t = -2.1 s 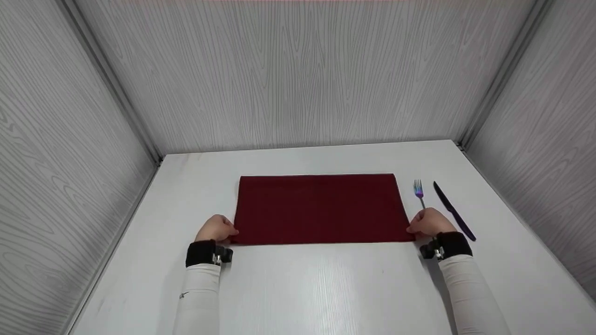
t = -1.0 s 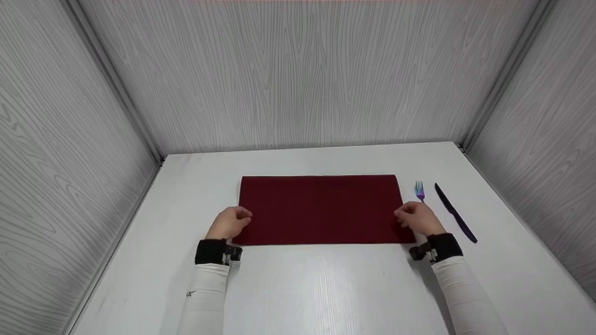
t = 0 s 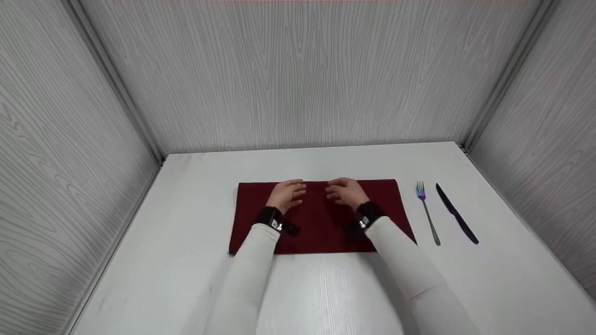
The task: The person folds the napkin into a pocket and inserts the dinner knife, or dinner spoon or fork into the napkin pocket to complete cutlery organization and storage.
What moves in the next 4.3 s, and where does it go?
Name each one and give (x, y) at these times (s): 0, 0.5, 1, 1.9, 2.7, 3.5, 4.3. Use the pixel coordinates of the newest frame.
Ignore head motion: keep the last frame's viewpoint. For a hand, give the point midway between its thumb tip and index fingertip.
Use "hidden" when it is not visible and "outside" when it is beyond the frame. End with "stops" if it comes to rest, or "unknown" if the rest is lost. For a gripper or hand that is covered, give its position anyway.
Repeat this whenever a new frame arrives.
dark red cloth napkin: (320, 216) (320, 216) (320, 217) (320, 217) (320, 217) (330, 216) (335, 217)
left hand: (298, 179) (268, 179) (240, 181) (236, 183) (231, 206) (244, 207) (280, 216)
right hand: (325, 182) (334, 181) (371, 178) (394, 174) (403, 223) (413, 215) (366, 192)

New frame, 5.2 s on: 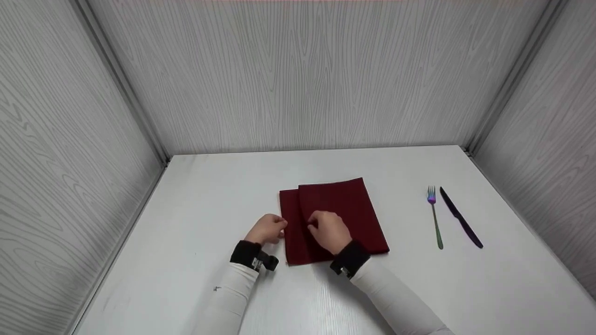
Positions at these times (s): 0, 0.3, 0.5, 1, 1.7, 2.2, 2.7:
right hand: (305, 220) (291, 224) (288, 225) (286, 227) (290, 242) (291, 253) (300, 230)

